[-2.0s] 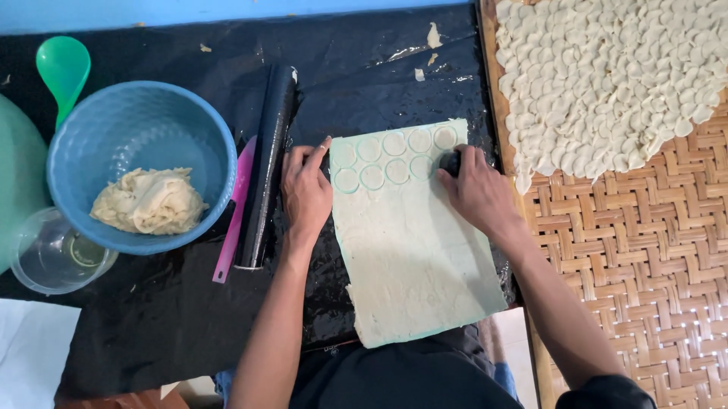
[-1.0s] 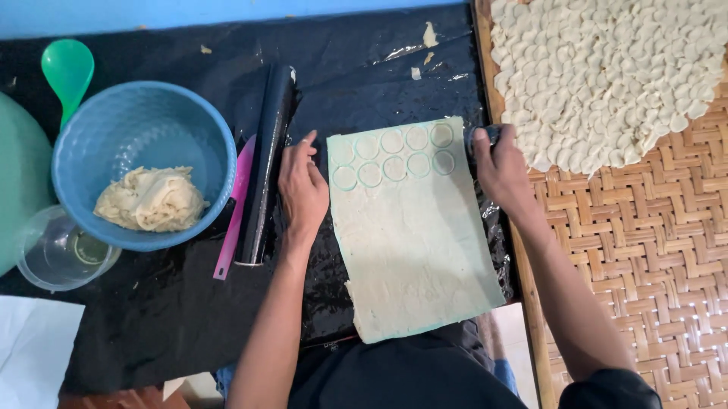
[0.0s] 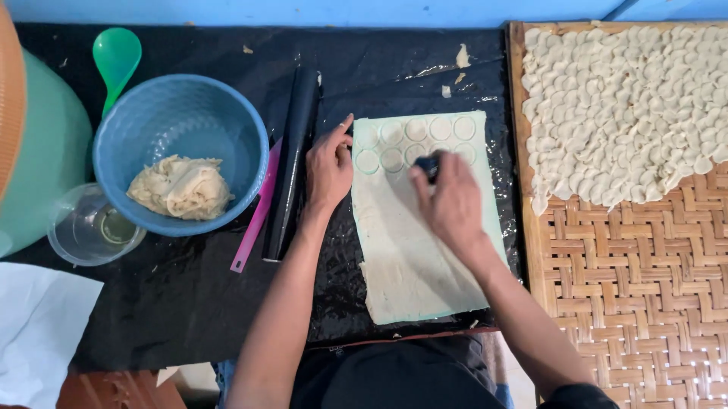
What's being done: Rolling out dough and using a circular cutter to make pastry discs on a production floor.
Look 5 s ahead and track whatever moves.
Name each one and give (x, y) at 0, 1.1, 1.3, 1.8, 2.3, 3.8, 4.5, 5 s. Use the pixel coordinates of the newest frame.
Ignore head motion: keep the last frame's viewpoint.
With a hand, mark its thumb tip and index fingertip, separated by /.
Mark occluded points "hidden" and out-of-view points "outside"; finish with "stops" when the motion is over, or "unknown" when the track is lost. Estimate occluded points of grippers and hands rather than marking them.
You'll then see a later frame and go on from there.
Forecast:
small black round cutter: (428, 166) (361, 185) (365, 183) (388, 179) (386, 181) (414, 178) (440, 180) (436, 182)
right hand: (412, 169)/(435, 161) (349, 198)/(368, 179) (356, 193)/(375, 175) (377, 190)/(396, 172) (377, 187)/(397, 172) (402, 187)/(425, 174) (424, 184)/(448, 174) (423, 187)/(445, 176)

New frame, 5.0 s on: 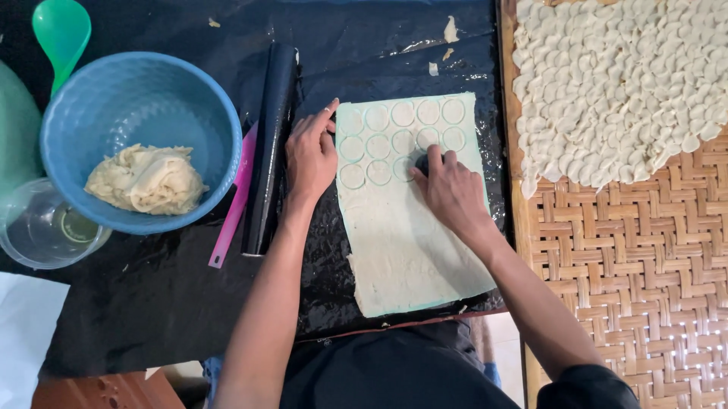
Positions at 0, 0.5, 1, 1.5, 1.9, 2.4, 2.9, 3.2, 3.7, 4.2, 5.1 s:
small black round cutter: (424, 164) (453, 163) (449, 161) (483, 158) (469, 159) (504, 146) (493, 109) (492, 99) (363, 192) (354, 192) (387, 185)
rolled dough on green plastic sheet: (414, 204) (414, 204) (414, 204) (414, 204) (414, 204) (414, 204) (417, 210) (418, 202) (419, 189) stops
left hand: (320, 133)/(336, 101) (321, 135)/(337, 104) (320, 134)/(337, 102) (322, 134)/(338, 102) (320, 134)/(337, 101) (318, 134)/(334, 102) (323, 131)/(333, 120) (324, 127)/(335, 117) (323, 130)/(334, 107) stops
right hand: (410, 170)/(434, 157) (441, 170)/(463, 151) (433, 166)/(461, 160) (471, 165)/(495, 144) (460, 160)/(486, 157) (487, 151)/(507, 143) (482, 102)/(495, 104) (493, 84)/(495, 96) (353, 204)/(372, 177) (341, 200)/(364, 183) (377, 195)/(395, 170)

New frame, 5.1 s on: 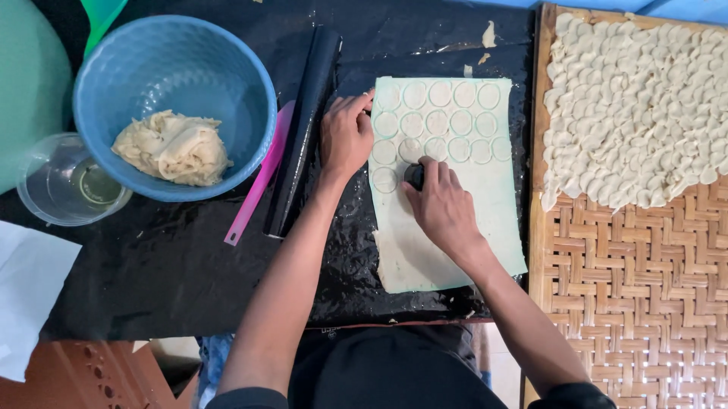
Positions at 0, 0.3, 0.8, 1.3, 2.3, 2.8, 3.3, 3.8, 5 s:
small black round cutter: (415, 176) (406, 172) (404, 171) (447, 172) (438, 170) (460, 175) (457, 174) (492, 180) (464, 168)
left hand: (361, 113)/(374, 93) (360, 114)/(373, 91) (359, 113)/(374, 93) (363, 112)/(377, 93) (362, 113)/(379, 94) (363, 115)/(377, 96) (362, 116)/(379, 95) (373, 114)/(372, 115) (355, 100)/(357, 99)
right hand: (404, 185)/(425, 162) (391, 181)/(414, 163) (391, 177)/(418, 162) (435, 179)/(459, 159) (431, 177)/(452, 167) (446, 180)/(470, 166) (445, 180)/(471, 170) (483, 180)/(498, 172) (450, 172)/(477, 167)

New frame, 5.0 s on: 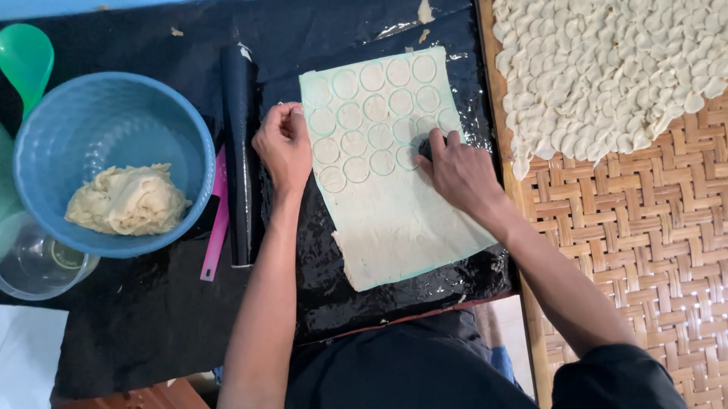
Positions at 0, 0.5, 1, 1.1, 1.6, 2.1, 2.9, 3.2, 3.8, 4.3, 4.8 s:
small black round cutter: (428, 149) (461, 139) (451, 147) (451, 144) (443, 282) (433, 234) (328, 180) (330, 181) (359, 172) (355, 170) (379, 153)
rolled dough on green plastic sheet: (394, 168) (394, 168) (394, 168) (394, 168) (400, 184) (387, 154) (388, 148) stops
left hand: (297, 110)/(299, 109) (299, 110)/(302, 110) (300, 111)/(303, 111) (300, 112)/(302, 111) (296, 100)/(287, 92) (279, 109)/(275, 89) (292, 106)/(280, 87) (294, 107)/(282, 89) (296, 108)/(286, 92) stops
right hand: (414, 157)/(441, 145) (451, 146)/(478, 126) (435, 153)/(462, 146) (438, 147)/(466, 142) (442, 287)/(456, 265) (424, 237)/(441, 226) (320, 190)/(342, 173) (318, 191)/(340, 173) (347, 183)/(369, 163) (343, 179)/(367, 163) (366, 164)/(385, 148)

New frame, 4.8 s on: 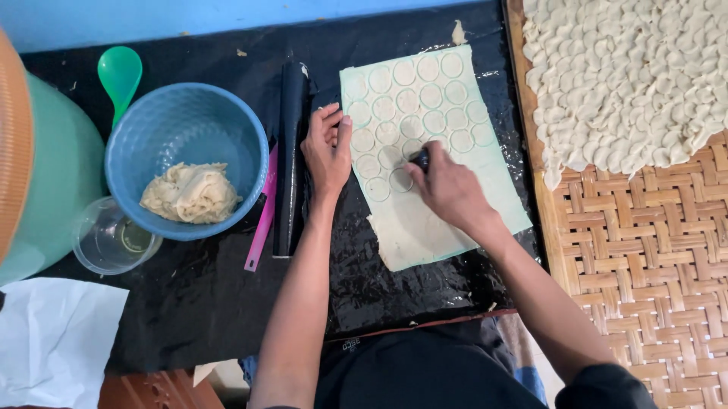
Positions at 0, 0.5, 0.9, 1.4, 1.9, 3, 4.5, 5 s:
small black round cutter: (420, 160) (423, 170) (423, 170) (478, 167) (454, 166) (478, 162) (519, 150) (464, 231)
rolled dough on green plastic sheet: (428, 157) (428, 157) (428, 157) (428, 157) (428, 157) (428, 157) (428, 157) (426, 132)
left hand: (347, 119)/(338, 106) (349, 120)/(340, 106) (345, 125)/(348, 117) (346, 125)/(347, 124) (347, 127)/(349, 124) (349, 127)/(350, 122) (351, 127)/(353, 123) (344, 122)/(350, 105)
right hand: (407, 169)/(426, 156) (406, 176)/(435, 167) (411, 175)/(439, 165) (464, 168)/(485, 163) (437, 172)/(465, 162) (462, 164)/(490, 158) (503, 154)/(531, 153) (454, 236)/(471, 223)

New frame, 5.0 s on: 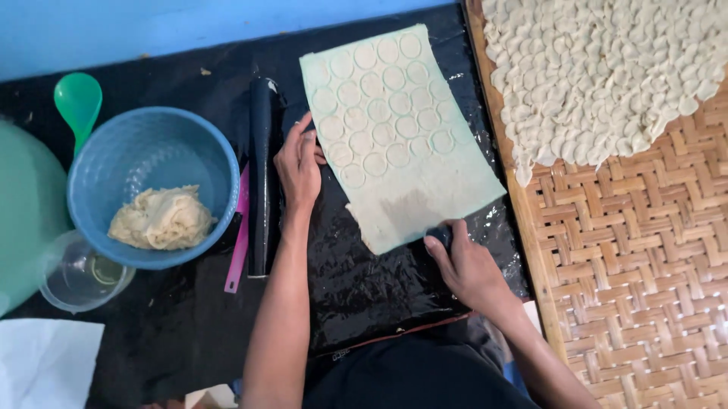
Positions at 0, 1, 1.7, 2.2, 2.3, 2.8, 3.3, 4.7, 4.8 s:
small black round cutter: (439, 236) (353, 194) (372, 211) (368, 209) (368, 209) (382, 233) (377, 230) (368, 177) (367, 177)
left hand: (310, 134)/(315, 117) (310, 135)/(298, 118) (311, 135)/(303, 119) (311, 133)/(301, 117) (311, 133)/(302, 117) (311, 133)/(300, 116) (312, 136)/(317, 133) (315, 145)/(301, 119) (315, 146)/(302, 118)
right hand: (429, 243)/(445, 228) (343, 207)/(363, 186) (362, 224)/(381, 199) (356, 223)/(379, 205) (357, 220)/(381, 202) (370, 243)/(393, 224) (367, 242)/(390, 219) (358, 183)/(380, 165) (359, 185)/(379, 167)

